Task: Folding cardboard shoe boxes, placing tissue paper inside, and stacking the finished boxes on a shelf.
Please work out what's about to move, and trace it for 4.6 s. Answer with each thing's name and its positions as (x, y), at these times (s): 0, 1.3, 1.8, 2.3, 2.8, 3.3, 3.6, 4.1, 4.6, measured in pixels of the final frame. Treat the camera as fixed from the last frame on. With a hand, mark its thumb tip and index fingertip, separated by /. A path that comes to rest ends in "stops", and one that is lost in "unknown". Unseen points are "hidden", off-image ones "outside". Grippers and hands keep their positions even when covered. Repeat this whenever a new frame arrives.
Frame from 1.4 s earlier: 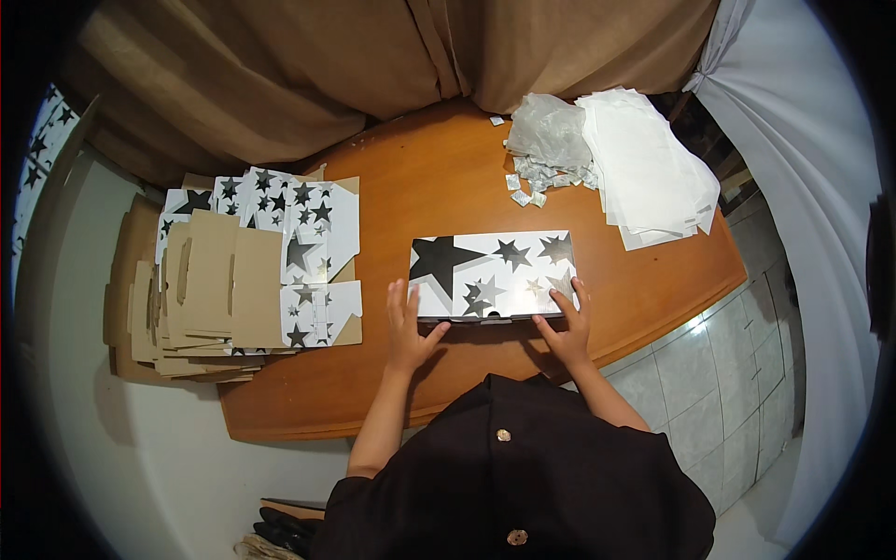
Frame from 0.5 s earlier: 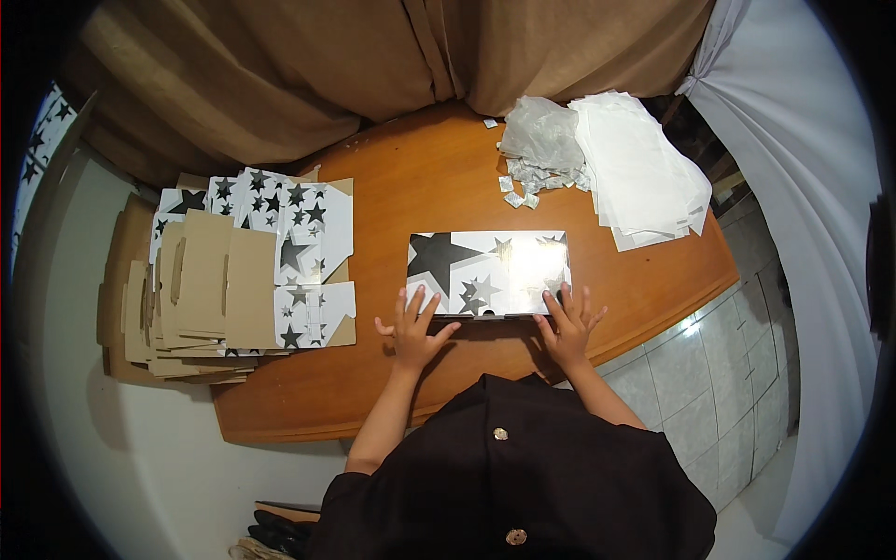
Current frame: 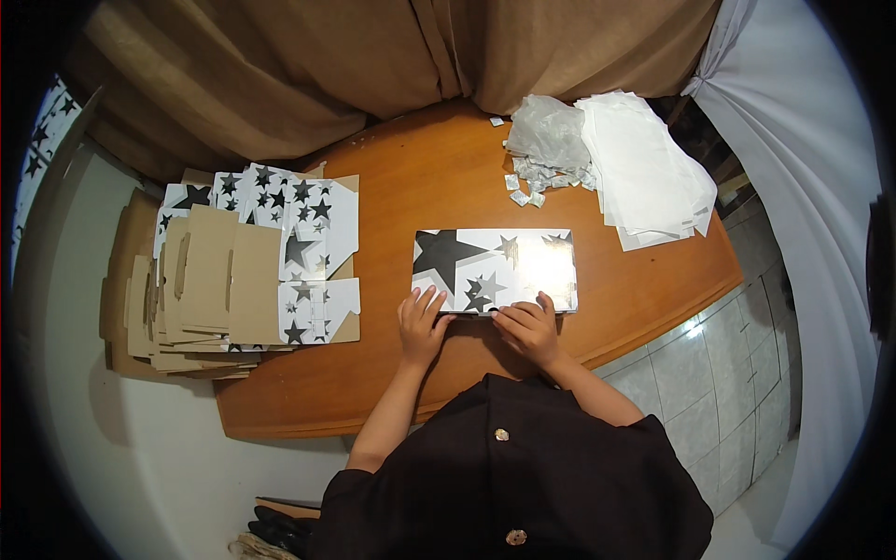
white star-patterned shoe box: (494, 272) (488, 267) (449, 274) (430, 305) (243, 463) hidden hidden hidden hidden
left hand: (450, 317)/(443, 296) (452, 320)/(440, 294) (395, 297)/(379, 292) (449, 362)/(425, 348) outside unknown
right hand: (501, 326)/(497, 317) (548, 255)/(555, 233) (537, 296)/(536, 275) (509, 356)/(492, 297) (406, 462)/(365, 409) unknown

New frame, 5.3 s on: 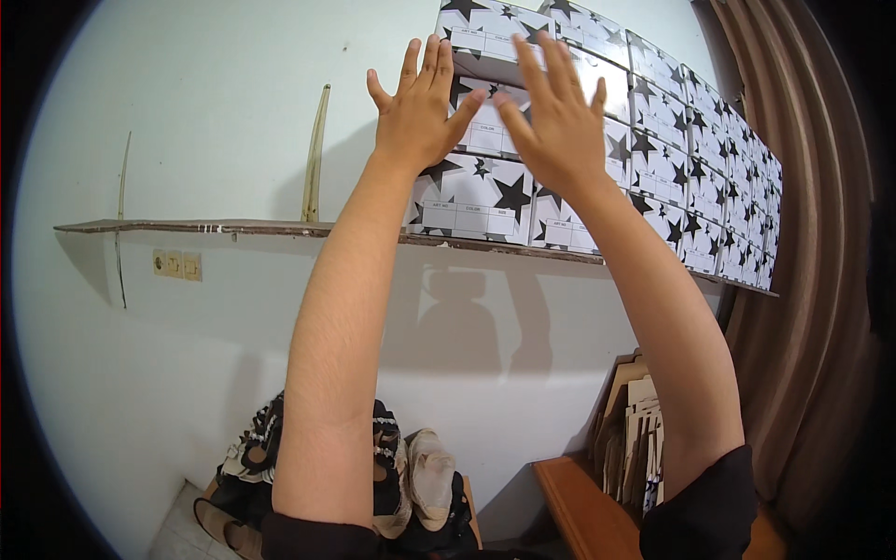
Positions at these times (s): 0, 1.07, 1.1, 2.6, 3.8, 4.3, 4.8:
white star-patterned shoe box: (702, 476) (702, 476) (702, 476) (697, 490) outside outside outside
left hand: (482, 98)/(441, 42) (523, 440)/(552, 414) (531, 462)/(557, 436) (657, 552)/(670, 552) (690, 490)/(705, 498) (698, 520)/(701, 524) outside
right hand: (501, 95)/(526, 44) (607, 397)/(610, 358) (614, 411)/(618, 376) outside unknown

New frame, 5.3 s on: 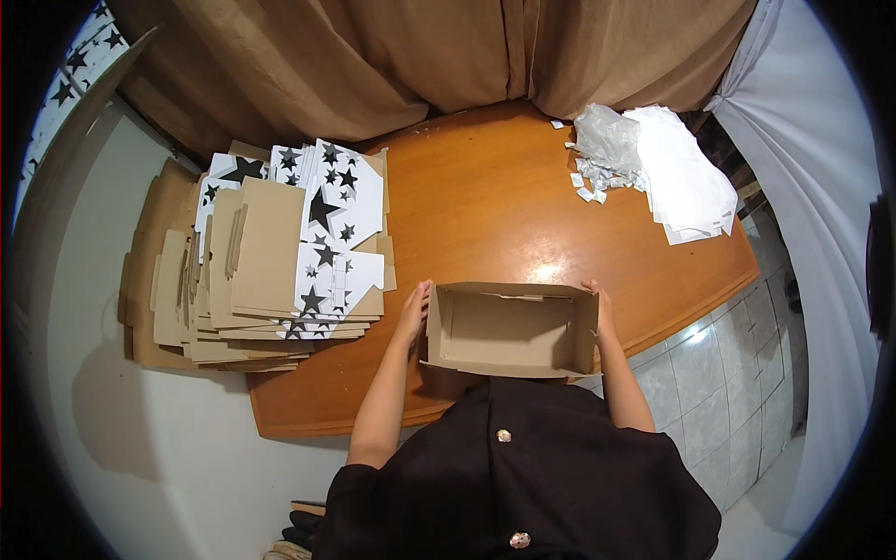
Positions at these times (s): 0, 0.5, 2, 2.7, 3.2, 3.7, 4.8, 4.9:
white star-patterned shoe box: (511, 330) (511, 336) (506, 319) (498, 320) (500, 321) (497, 321) (512, 279) (513, 286)
left hand: (419, 282)/(433, 283) (422, 272)/(456, 285) (450, 324)/(409, 299) (471, 338)/(470, 315) (458, 331)/(449, 301) (461, 319)/(412, 290) (448, 318)/(436, 295) (452, 328)/(442, 307)
right hand: (593, 283)/(579, 287) (591, 276)/(572, 282) (589, 321)/(590, 275) (546, 319)/(572, 274) (550, 314)/(574, 267) (543, 313)/(568, 275) (609, 293)/(605, 286) (604, 306)/(605, 297)

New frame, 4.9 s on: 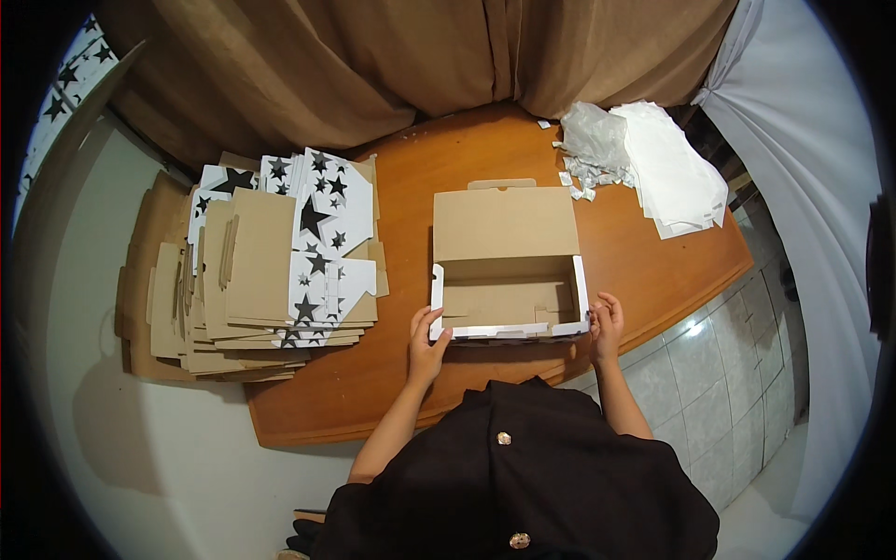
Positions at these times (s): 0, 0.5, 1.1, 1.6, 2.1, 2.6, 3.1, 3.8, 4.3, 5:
white star-patterned shoe box: (507, 287) (513, 287) (576, 272) (559, 275) (558, 279) (572, 249) (582, 243) (567, 238) (567, 238) (517, 249)
white tissue paper sheet: (671, 167) (671, 167) (671, 167) (671, 167) (671, 167) (671, 167) (670, 166) (648, 229) (597, 246) (583, 248)
left hand: (447, 331)/(437, 310) (444, 327)/(436, 295) (540, 312)/(542, 278) (600, 308)/(614, 299) (550, 323)/(551, 302) (594, 260)/(587, 251) (618, 256)/(610, 243) (611, 244)/(593, 260) (548, 309)/(539, 316) (605, 278)/(610, 260)
right hand: (598, 304)/(599, 296) (581, 326)/(589, 297) (640, 309)/(644, 282) (632, 300)/(634, 274) (635, 293)/(631, 267) (666, 220)/(668, 203) (664, 229)/(661, 222) (630, 298)/(622, 294) (622, 283)/(615, 262) (633, 241)/(628, 227)

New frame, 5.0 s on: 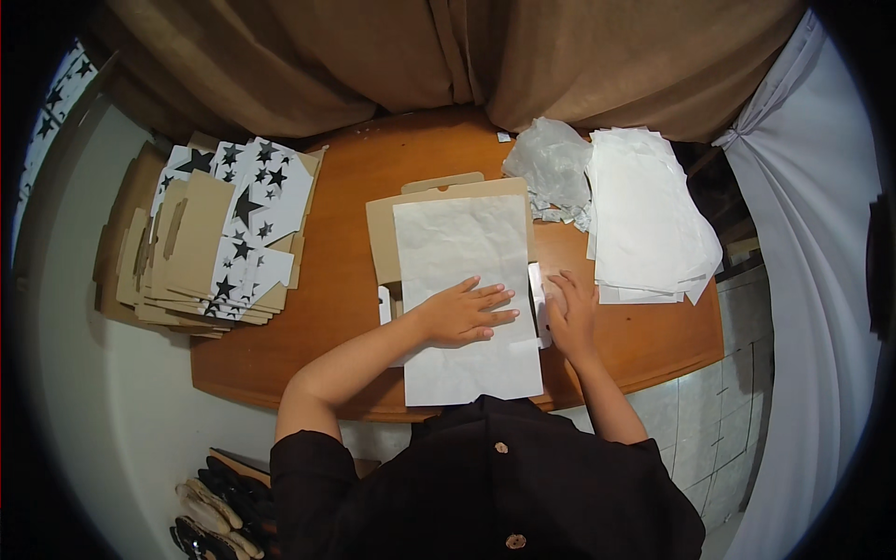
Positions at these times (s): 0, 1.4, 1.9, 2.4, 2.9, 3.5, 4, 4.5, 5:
white star-patterned shoe box: (392, 280) (459, 292) stops
white tissue paper sheet: (468, 297) (467, 308) (475, 306) (468, 308) (469, 316) (459, 322) (450, 324) (450, 324) hidden
small silica gel packet: hidden (565, 253) (535, 272) (517, 286) (498, 289) (475, 312) (461, 322) (461, 322) hidden
left hand: (494, 334)/(513, 314) (463, 358)/(462, 349) (455, 297)/(453, 290) (449, 283)/(451, 253) (451, 315)/(453, 314) (460, 340)/(459, 331) (439, 364)/(435, 337) (445, 349)/(420, 327) (433, 342)/(375, 306)
right hand: (549, 300)/(550, 281) (571, 261)/(572, 258) (546, 269)/(545, 266) (526, 278)/(525, 276) (513, 287)/(513, 284) (485, 323)/(482, 318) (529, 259)/(543, 227) (518, 269)/(569, 223) (507, 330)/(545, 298)

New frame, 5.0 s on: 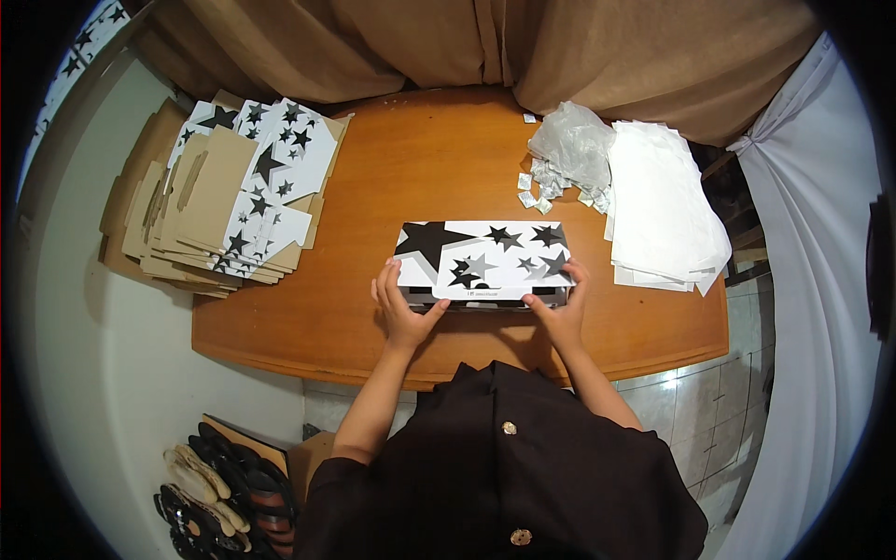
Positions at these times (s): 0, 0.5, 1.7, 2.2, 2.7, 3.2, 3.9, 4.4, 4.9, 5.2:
white star-patterned shoe box: (483, 262) (483, 259) (485, 259) (479, 257) (433, 266) (395, 286) hidden hidden hidden hidden
left hand: (452, 305)/(396, 264) (448, 303)/(430, 279) (444, 300)/(444, 286) (443, 299)/(444, 284) (358, 291)/(335, 282) (377, 331)/(357, 307) unknown
right hand: (526, 298)/(565, 269) (525, 304)/(535, 286) (495, 309)/(489, 301) (491, 299)/(491, 278) (512, 278)/(511, 251) (448, 348)/(442, 275) (203, 549)/(153, 526) unknown

